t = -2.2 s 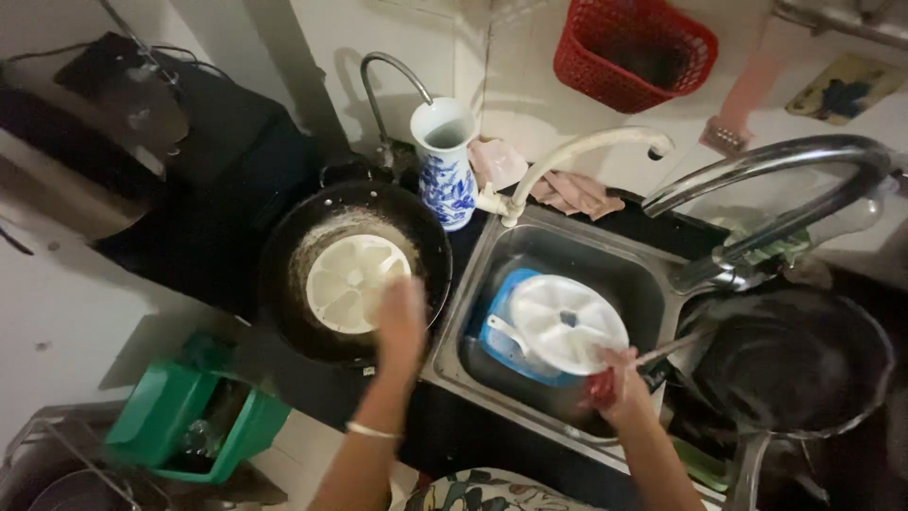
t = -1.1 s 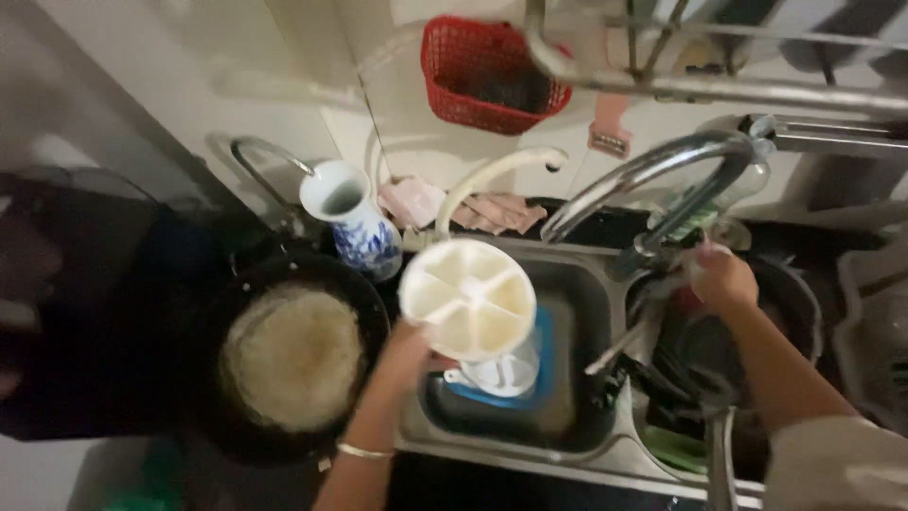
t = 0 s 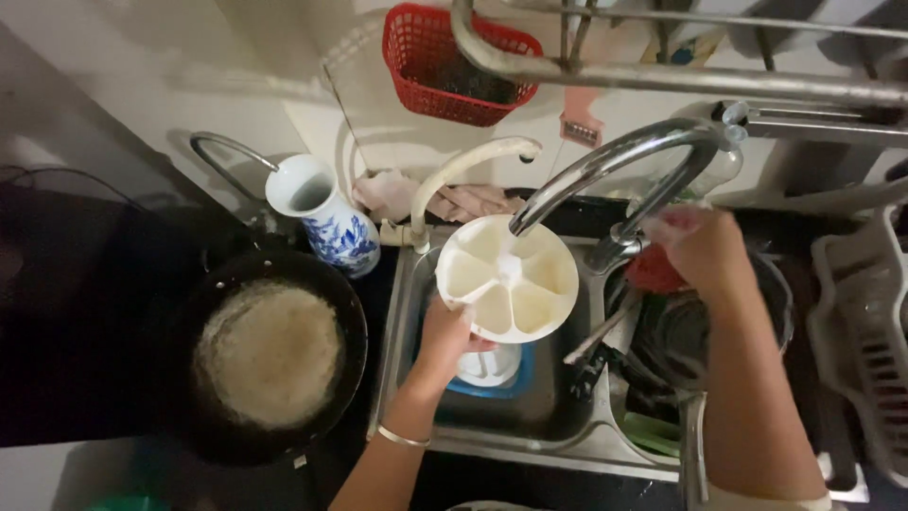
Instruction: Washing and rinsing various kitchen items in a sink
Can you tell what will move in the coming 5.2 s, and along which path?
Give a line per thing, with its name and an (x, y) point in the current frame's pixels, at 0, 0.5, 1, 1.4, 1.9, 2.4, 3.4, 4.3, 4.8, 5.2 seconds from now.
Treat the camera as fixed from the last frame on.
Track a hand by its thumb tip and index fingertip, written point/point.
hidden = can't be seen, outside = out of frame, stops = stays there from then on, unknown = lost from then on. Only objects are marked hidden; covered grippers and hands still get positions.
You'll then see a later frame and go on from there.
white round divided tray: (506, 278) (527, 359) (535, 403) (536, 387) (546, 364) (533, 347) (559, 383) (597, 332) (541, 266) (548, 284)
red mesh scrubber: (654, 268) (649, 284) (762, 408) (709, 471) (694, 472) (679, 479) (693, 479) (745, 387) (636, 284) (643, 307)
chrome gooseneck faucet: (629, 148) (661, 199) (728, 247) stops
left hand: (481, 305)/(482, 281) (479, 370)/(479, 351) (492, 407)/(487, 361) (494, 393)/(482, 342) (498, 364)/(526, 343) (495, 359)/(472, 330) (519, 396)/(502, 363) (560, 354)/(531, 311) (517, 287)/(497, 272) (506, 283)/(505, 278)
right hand: (647, 221)/(654, 222) (638, 207)/(602, 224) (759, 328)/(719, 328) (685, 410)/(682, 397) (692, 416)/(684, 406) (671, 425)/(668, 411) (684, 422)/(674, 413) (759, 334)/(746, 343) (647, 247)/(651, 254) (678, 290)/(665, 299)

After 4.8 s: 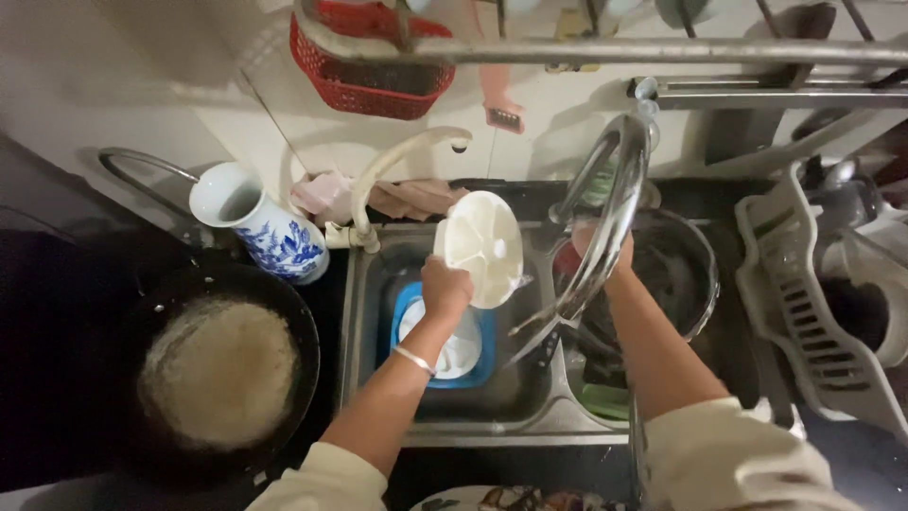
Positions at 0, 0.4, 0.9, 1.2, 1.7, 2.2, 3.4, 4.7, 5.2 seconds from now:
white round divided tray: (481, 250) (479, 264) (439, 362) (443, 379) (429, 394) (420, 368) (359, 378) (430, 339) (420, 370)
red mesh scrubber: (570, 257) (576, 278) (458, 350) (425, 344) (425, 348) (439, 337) (391, 386) (466, 392) (438, 443)
left hand: (462, 274)/(442, 261) (444, 269)/(440, 264) (437, 377)/(429, 362) (413, 411)/(404, 400) (402, 413)/(396, 405) (402, 409)/(374, 390) (351, 414)/(326, 403) (426, 383)/(409, 374) (345, 376)/(397, 364)
right hand: (575, 220)/(581, 228) (603, 257)/(595, 268) (474, 351)/(492, 335) (413, 375)/(427, 331) (397, 346)/(423, 355) (425, 352)/(429, 344) (382, 479)/(383, 407) (488, 368)/(468, 369) (410, 440)/(443, 440)

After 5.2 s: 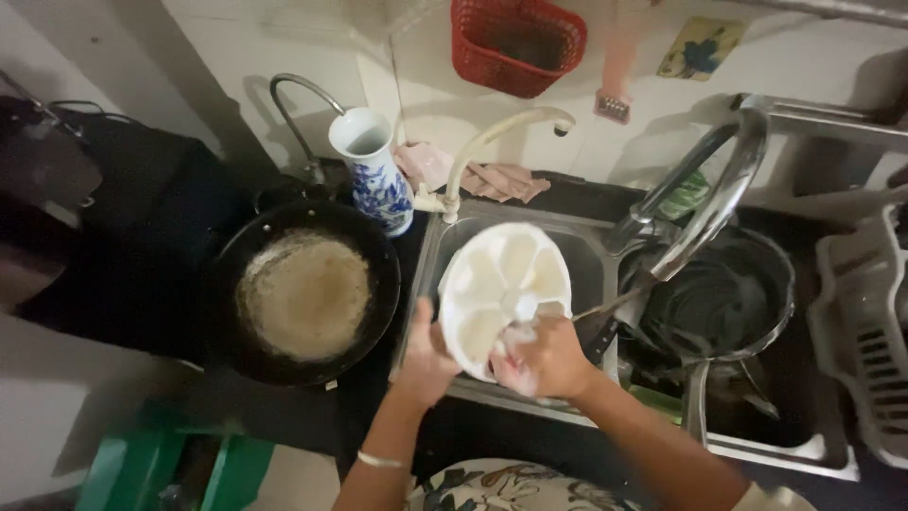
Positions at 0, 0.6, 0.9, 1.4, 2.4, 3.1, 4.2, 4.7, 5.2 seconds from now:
white round divided tray: (505, 298) (483, 292) (477, 283) (460, 285) (492, 314) (505, 342) (475, 319) (477, 291) (509, 312)
red mesh scrubber: (511, 363) (508, 363) (507, 363) (478, 304) (512, 301) (491, 280) (499, 274) (546, 297) (590, 290)
left hand: (429, 299)/(472, 302) (517, 345)/(483, 300) (504, 318)/(468, 287) (455, 296)/(470, 307) (453, 291)/(483, 301) (466, 300)/(488, 309) (469, 303)/(466, 311) (514, 350)/(476, 292) (450, 282)/(463, 296)
right hand: (487, 355)/(515, 364) (500, 332)/(506, 348) (504, 328)/(490, 348) (452, 370)/(442, 311) (576, 254)/(529, 272) (491, 312)/(496, 310) (485, 285)/(480, 276) (561, 242)/(518, 262) (538, 291)/(538, 279)

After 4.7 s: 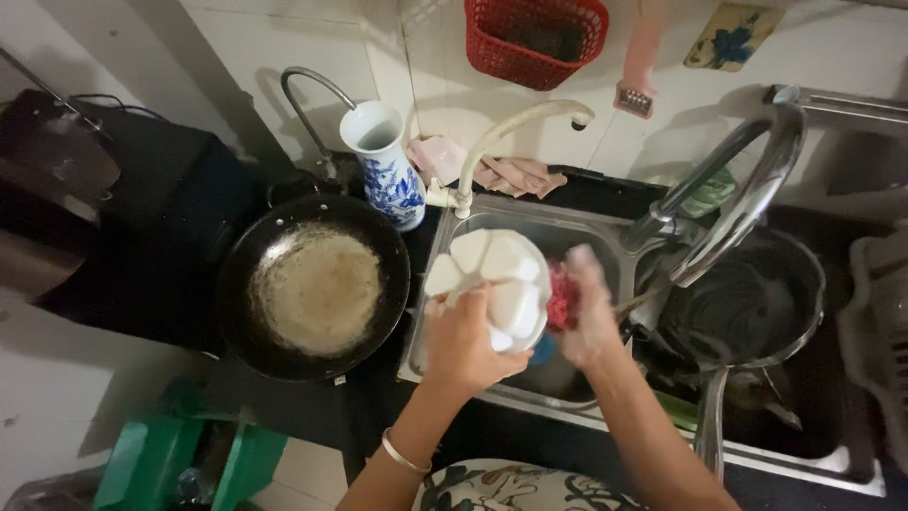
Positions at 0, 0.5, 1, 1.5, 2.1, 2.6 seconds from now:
white round divided tray: (490, 290) (523, 311) (525, 319) (502, 286) (507, 290) (508, 305)
red mesh scrubber: (560, 297) (607, 290) hidden hidden (523, 362) (555, 341)
left hand: (526, 350)/(488, 291) (462, 280)/(475, 293) (490, 315)/(499, 325) (424, 278)/(432, 280) (441, 271)/(459, 262) (432, 334)/(431, 327)
right hand: (577, 241)/(532, 259) (553, 289)/(553, 277) (490, 336)/(478, 298) (468, 348)/(468, 318) (581, 253)/(522, 255) (553, 288)/(547, 275)

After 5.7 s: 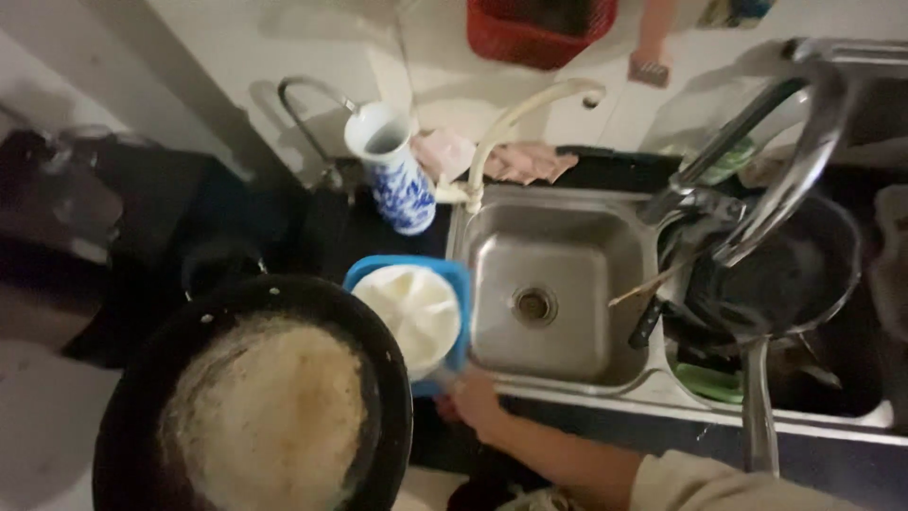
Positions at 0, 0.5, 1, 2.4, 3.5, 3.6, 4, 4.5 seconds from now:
red mesh scrubber: (448, 406) (562, 385) (758, 309) (745, 241) (756, 233) (763, 229) (784, 210) (705, 213)
black wok with pale worn center: hidden hidden (527, 276) (551, 298) (523, 277) (525, 278) (518, 287) (528, 309)
blue square plastic tray: (407, 324) (392, 324) (375, 324) stops
chrome gooseneck faucet: (806, 159) (806, 159) (806, 159) (806, 159) (806, 159) (806, 159) (777, 174) (727, 118)
right hand: (440, 372)/(441, 390) (552, 355)/(543, 361) (780, 280)/(759, 284) (751, 209)/(753, 221) (760, 138)/(767, 177) (785, 135)/(788, 182) (802, 119)/(799, 180) (715, 140)/(746, 191)

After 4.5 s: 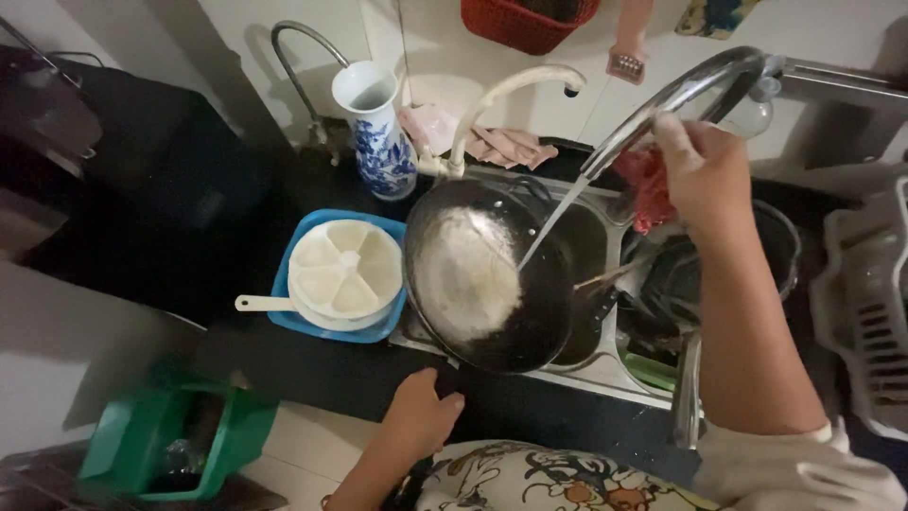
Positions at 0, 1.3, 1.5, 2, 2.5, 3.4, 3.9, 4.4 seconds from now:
red mesh scrubber: (647, 185) (677, 222) (666, 229) (547, 314) (530, 342) (536, 279) (543, 261) (478, 246)
black wok with pale worn center: (487, 275) (503, 251) (509, 245) (497, 310) (505, 321) (509, 329) (505, 329) (500, 319)
chrome gooseneck faucet: (674, 97) (658, 128) stops
left hand: (460, 391)/(425, 367) (422, 386)/(425, 369) (423, 381)/(427, 333) (442, 426)/(430, 409) (444, 436)/(425, 416) (430, 440)/(402, 436) (416, 424)/(393, 425) (415, 415)/(391, 419)
right hand: (662, 116)/(683, 165) (684, 202)/(688, 200) (682, 214)/(685, 200) (539, 310)/(537, 298) (525, 369)/(521, 361) (523, 342)/(515, 313) (528, 307)/(528, 269) (466, 277)/(465, 246)

